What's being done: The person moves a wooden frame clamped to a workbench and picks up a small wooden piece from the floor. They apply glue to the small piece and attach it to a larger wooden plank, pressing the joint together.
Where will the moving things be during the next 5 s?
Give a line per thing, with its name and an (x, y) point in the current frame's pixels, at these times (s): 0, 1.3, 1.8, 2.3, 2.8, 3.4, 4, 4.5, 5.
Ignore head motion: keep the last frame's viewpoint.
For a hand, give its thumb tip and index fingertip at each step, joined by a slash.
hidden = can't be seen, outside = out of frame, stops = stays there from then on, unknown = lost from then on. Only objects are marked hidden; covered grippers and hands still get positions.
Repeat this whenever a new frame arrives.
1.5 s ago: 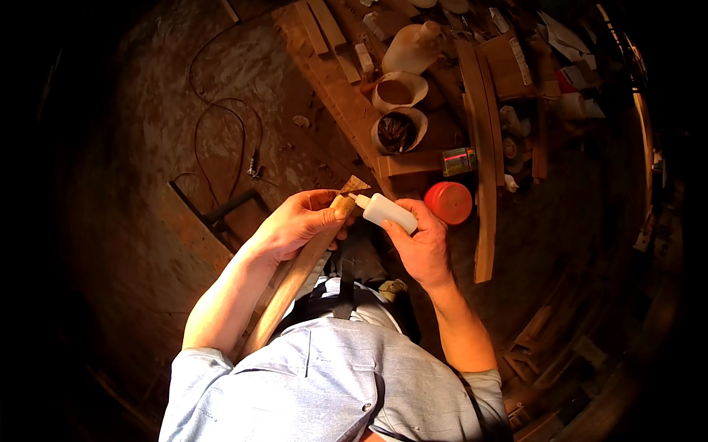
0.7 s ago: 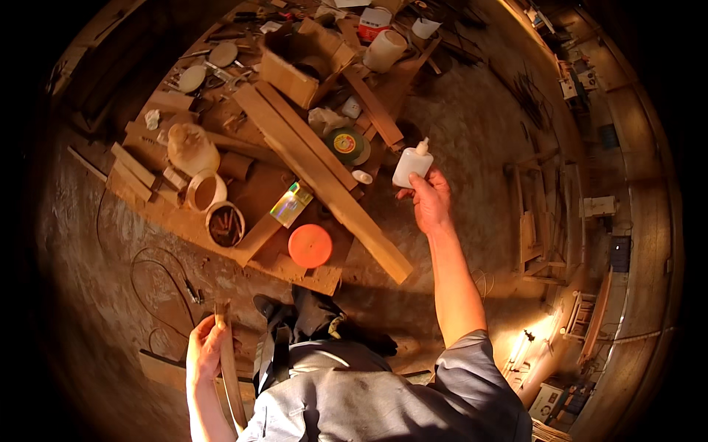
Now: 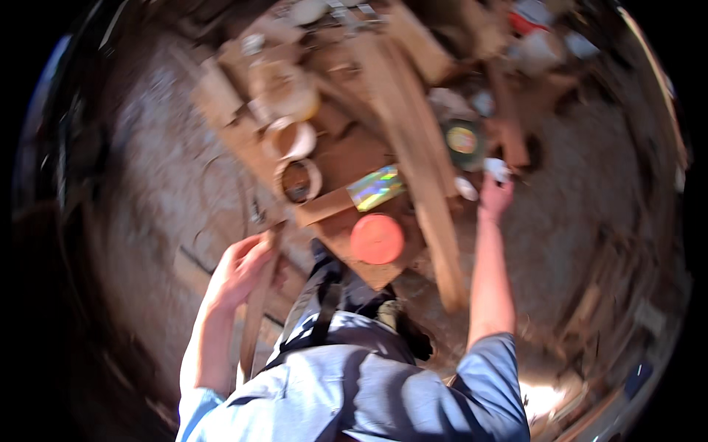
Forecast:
long wooden rail with notched end: (258, 301) (210, 307) (200, 319) (195, 323) (199, 342) (172, 321) (147, 290) (131, 285) (127, 289)
small white glue bottle: (497, 170) (432, 209) (432, 209) hidden hidden hidden hidden hidden hidden
left hand: (267, 244)/(275, 245) (199, 304)/(167, 292) (188, 325)/(160, 327) (215, 351)/(202, 347) (199, 361)/(214, 355) (169, 323)/(174, 325) (142, 287)/(149, 293) (122, 279)/(130, 288) (117, 281)/(126, 286)
right hand: (485, 168)/(494, 166) (233, 338)/(230, 323) (230, 359)/(228, 352) (194, 342)/(203, 339) (201, 286)/(202, 284) (170, 212)/(175, 209) (152, 176)/(153, 174) (113, 190)/(119, 188) (111, 197)/(116, 194)

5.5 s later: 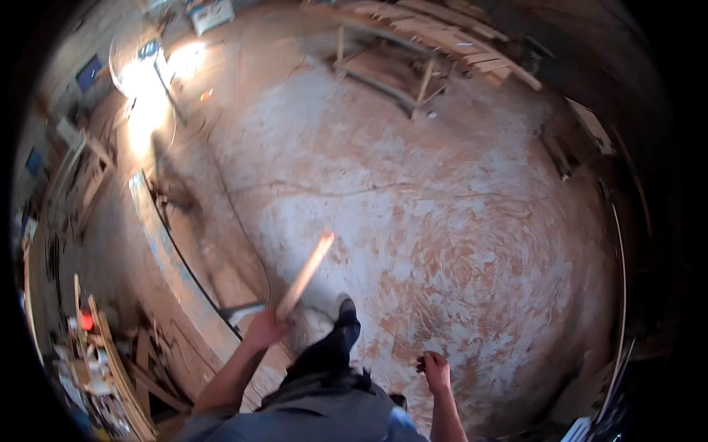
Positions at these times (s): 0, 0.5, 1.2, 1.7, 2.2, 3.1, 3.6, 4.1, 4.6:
long wooden rail with notched end: (288, 304) (295, 166) (240, 211) (196, 272) (194, 286) (186, 294) stops
left hand: (292, 325)/(282, 310) (304, 187)/(291, 186) (256, 215)/(245, 230) (208, 274)/(200, 281) (204, 287)/(194, 289) (387, 331)/(390, 338) (346, 400)/(349, 402) outside outside
right hand: (426, 354)/(421, 355) (459, 265)/(456, 273) (393, 132)/(396, 136) (327, 129)/(333, 133) (311, 132)/(317, 135) (313, 183)/(317, 187) (299, 242)/(299, 243) (239, 343)/(249, 339) (199, 382)/(204, 380)

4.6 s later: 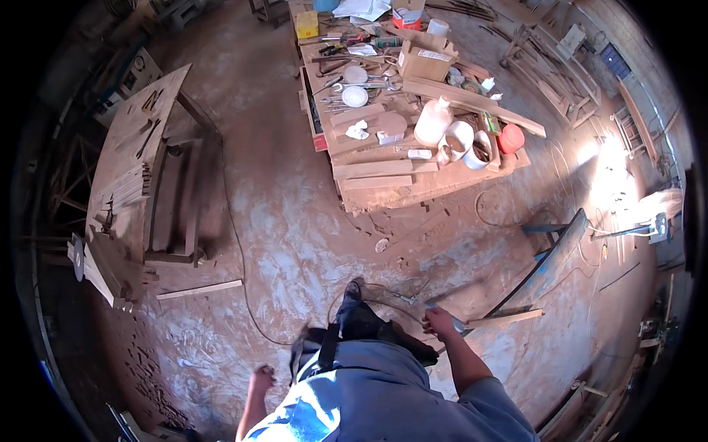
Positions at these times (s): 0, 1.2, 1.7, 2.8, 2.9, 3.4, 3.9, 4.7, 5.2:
white sanding pad with orange back: (355, 97) (355, 97) (361, 98) (367, 260) (373, 290) outside outside outside (595, 425)
left hand: (270, 366)/(267, 360) (340, 88)/(341, 90) (355, 103)/(352, 102) (365, 242)/(365, 247) (377, 272)/(372, 274) (450, 424)/(443, 423) outside (580, 433)/(580, 432) (599, 394)/(601, 388)
right hand: (426, 314)/(424, 315) (352, 292)/(349, 298) (322, 297)/(319, 302) (351, 270)/(372, 283) (358, 301)/(375, 313) outside/(426, 436) outside outside (594, 431)/(592, 423)

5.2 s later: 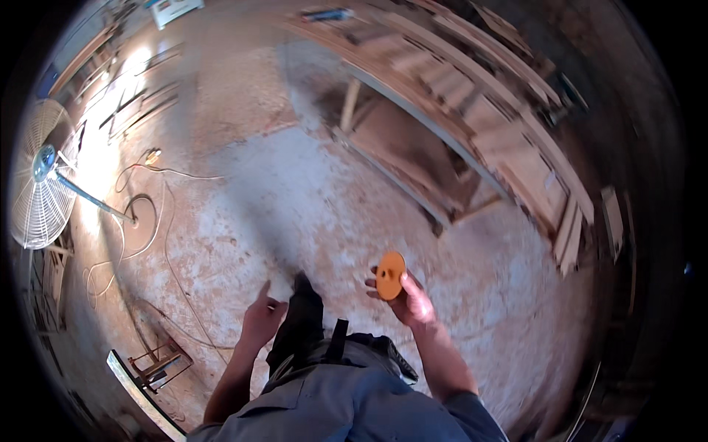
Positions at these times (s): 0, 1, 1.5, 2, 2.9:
white sanding pad with orange back: (389, 275) (331, 30) stops
blue angle grinder: (326, 15) (326, 15) (324, 21) (322, 24) (310, 13)
left hand: (282, 306)/(270, 286) (293, 40)/(294, 40) (330, 22)/(334, 23) (336, 27)/(340, 28) (323, 18)/(328, 10)
right hand: (410, 276)/(383, 264) (322, 38)/(339, 29) (325, 35)/(342, 33) (352, 14)/(356, 22) (350, 3)/(339, 12)

